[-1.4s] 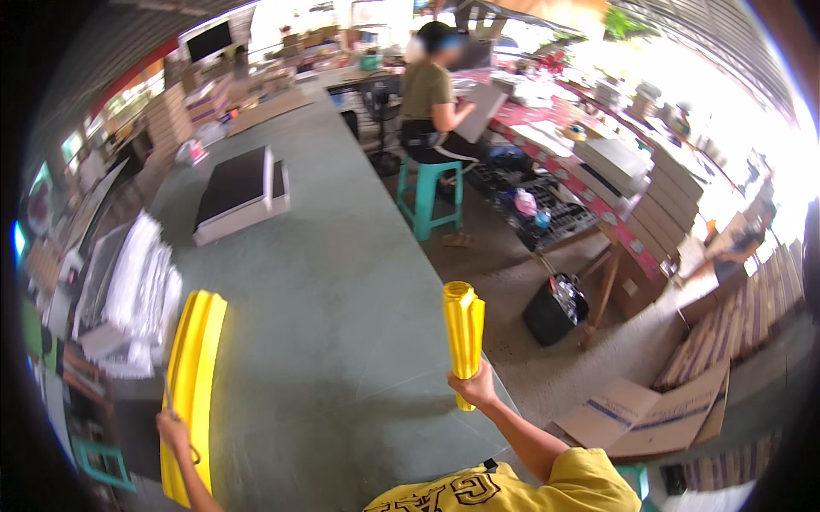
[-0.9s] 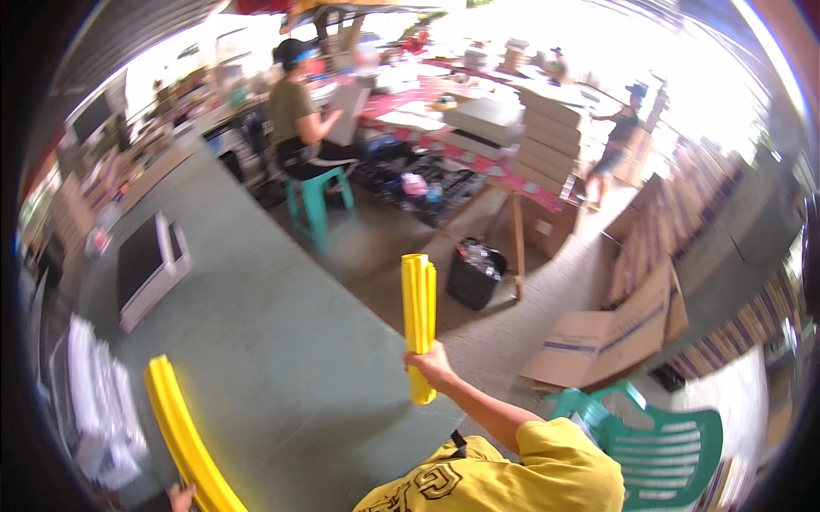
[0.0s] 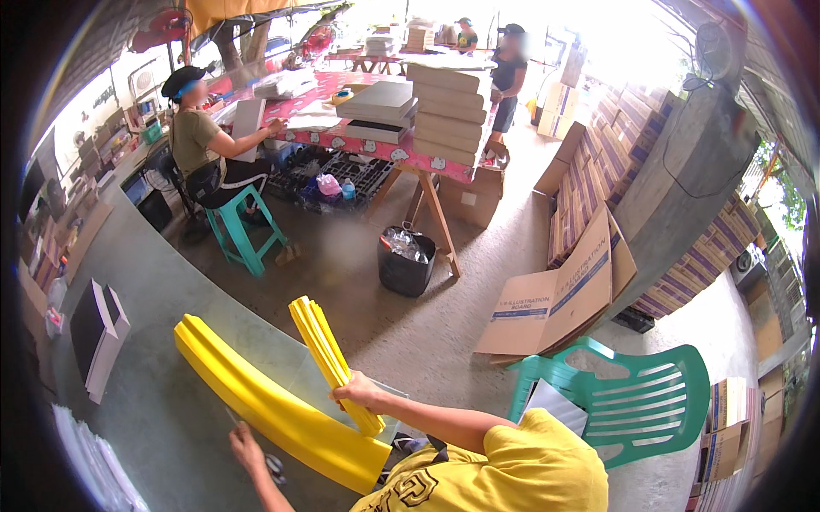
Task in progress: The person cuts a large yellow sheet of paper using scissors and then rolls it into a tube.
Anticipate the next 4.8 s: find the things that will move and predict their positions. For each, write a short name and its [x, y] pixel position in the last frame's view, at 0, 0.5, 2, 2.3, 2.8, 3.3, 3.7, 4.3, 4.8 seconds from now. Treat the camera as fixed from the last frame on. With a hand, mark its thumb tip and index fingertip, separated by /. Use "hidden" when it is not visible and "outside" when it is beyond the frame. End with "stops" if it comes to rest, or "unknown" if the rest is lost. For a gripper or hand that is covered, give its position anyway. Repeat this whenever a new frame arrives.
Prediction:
short yellow paper roll: [336, 365] [342, 372] [342, 371] [340, 373] [334, 371] outside hidden hidden hidden
long folded yellow paper sheet: [273, 410] [273, 414] [257, 400] stops
dark-handled scissors: [259, 452] [265, 418] [260, 410] stops
left hand: [237, 423]/[237, 428] [263, 409]/[243, 397] [241, 421]/[240, 420] [237, 437]/[235, 436] [256, 471]/[250, 466] outside unknown
right hand: [327, 395]/[332, 391] [340, 401]/[343, 402] [332, 397]/[336, 397] [330, 398]/[335, 399] [336, 402]/[340, 402] outside outside [270, 408]/[263, 392] unknown

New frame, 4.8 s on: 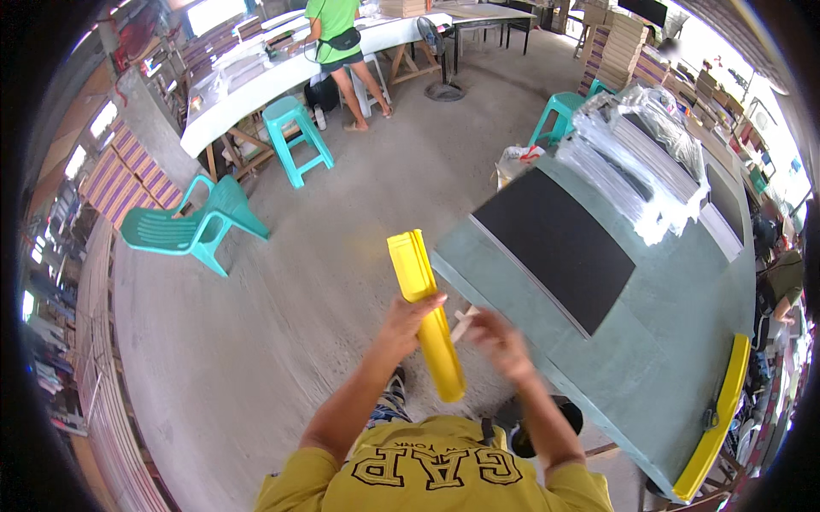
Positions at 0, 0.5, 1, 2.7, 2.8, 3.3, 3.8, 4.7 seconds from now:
short yellow paper roll: [425, 314] [419, 267] [686, 392] [707, 407] stops
left hand: [435, 300]/[429, 296] [427, 226]/[447, 220] [596, 369]/[599, 351] [669, 317]/[675, 283] [640, 314]/[642, 270] unknown
right hand: [481, 332]/[484, 316] [433, 315]/[407, 312] [653, 413]/[678, 404] [638, 344]/[656, 336] [622, 335]/[640, 327] [507, 242]/[517, 230] [422, 122]/[425, 110] [507, 100]/[509, 96]

